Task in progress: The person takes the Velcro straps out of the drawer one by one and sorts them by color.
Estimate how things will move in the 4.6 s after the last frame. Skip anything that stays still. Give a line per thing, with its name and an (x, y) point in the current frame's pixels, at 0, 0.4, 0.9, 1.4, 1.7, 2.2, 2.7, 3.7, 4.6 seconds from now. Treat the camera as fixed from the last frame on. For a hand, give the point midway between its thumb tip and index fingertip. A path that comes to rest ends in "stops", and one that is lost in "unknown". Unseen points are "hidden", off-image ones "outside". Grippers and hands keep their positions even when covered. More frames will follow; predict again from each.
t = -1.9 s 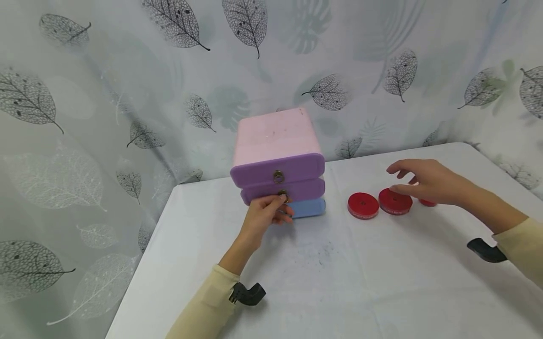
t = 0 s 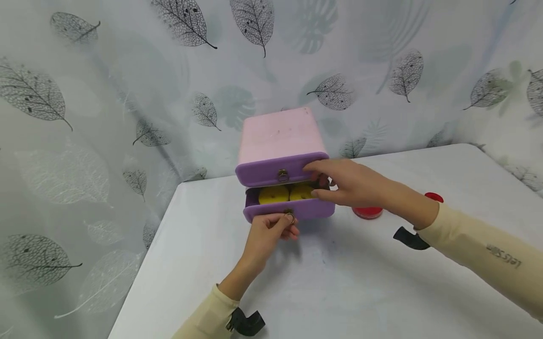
purple middle drawer: (288, 206) (289, 210) (291, 215) stops
small yellow Velcro roll: (302, 194) (302, 194) (302, 194) (308, 211) (311, 214) (310, 212) (309, 209) (314, 200) (340, 191)
left hand: (297, 220) (298, 225) (301, 237) stops
right hand: (311, 185) (306, 187) (310, 201) (308, 213) (309, 218) (309, 214) (308, 213) (313, 205) (334, 194)

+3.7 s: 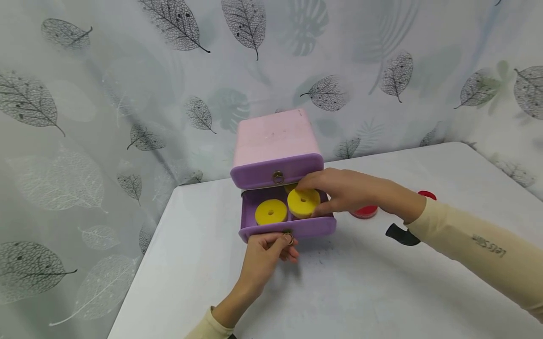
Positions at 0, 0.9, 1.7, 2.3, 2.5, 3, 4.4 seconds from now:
small yellow Velcro roll: (304, 201) (327, 191) (350, 192) (361, 201) (364, 204) (368, 214) (369, 234)
right hand: (307, 206) (327, 194) (353, 195) (363, 206) (365, 210) (370, 219) (371, 238)

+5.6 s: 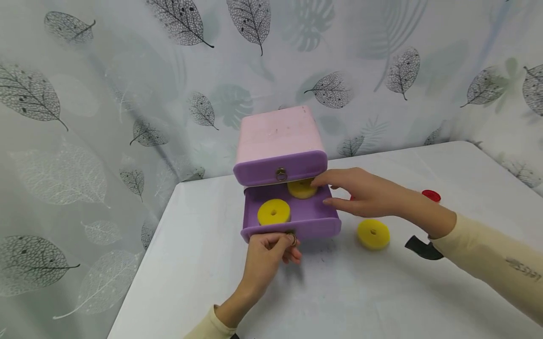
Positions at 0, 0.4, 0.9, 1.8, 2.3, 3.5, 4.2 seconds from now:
large yellow Velcro roll: (302, 188) (299, 190) (298, 191) (302, 201) (304, 206) (316, 195) (335, 190)
right hand: (322, 198) (306, 203) (299, 199) (299, 208) (301, 213) (314, 204) (332, 198)

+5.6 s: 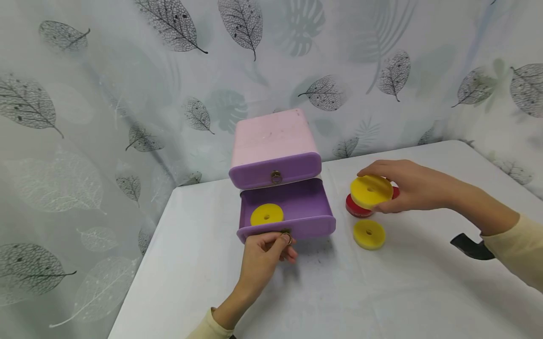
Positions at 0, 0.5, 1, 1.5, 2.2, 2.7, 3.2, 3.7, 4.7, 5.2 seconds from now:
large yellow Velcro roll: (372, 191) (380, 198) (386, 206) (399, 220) (404, 230) (405, 229) (400, 235) stops
right hand: (367, 194) (378, 202) (387, 212) (398, 226) (404, 234) (403, 234) (376, 203) (313, 194) (276, 214) (270, 217)

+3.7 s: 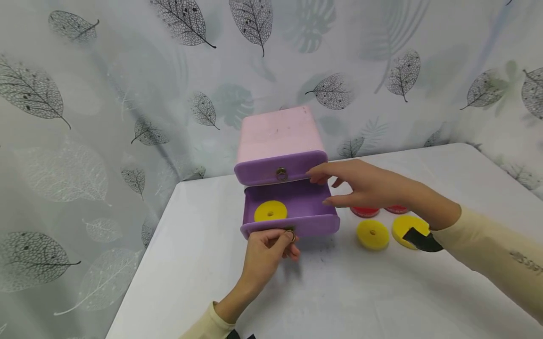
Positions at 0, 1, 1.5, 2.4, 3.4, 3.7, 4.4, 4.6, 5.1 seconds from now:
medium yellow Velcro roll: (271, 213) (271, 213) (270, 213) (273, 206) (272, 191) (280, 188) (303, 187) (314, 188) (332, 182)
right hand: (320, 193) (282, 212) (276, 214) (275, 211) (272, 193) (280, 192) (303, 192) (314, 192) (332, 187)

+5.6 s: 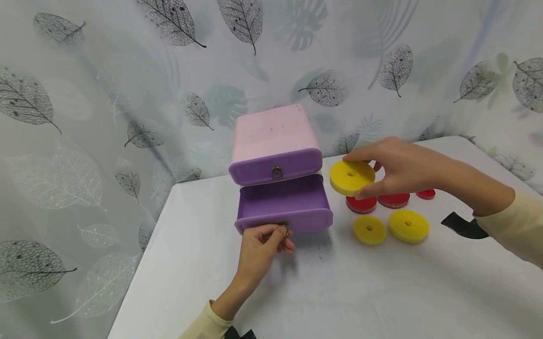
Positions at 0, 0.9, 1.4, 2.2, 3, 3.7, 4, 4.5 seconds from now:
purple middle drawer: (283, 209) (282, 208) (282, 208) (282, 207) (283, 205) (282, 196) (282, 190) (282, 189)
medium yellow Velcro roll: (352, 176) (399, 177) (425, 189) (446, 205) (448, 218) stops
left hand: (291, 232) (290, 231) (290, 231) (290, 230) (291, 227) (289, 208) (292, 200) (286, 213)
right hand: (352, 182) (400, 183) (424, 193) (448, 209) (450, 222) stops

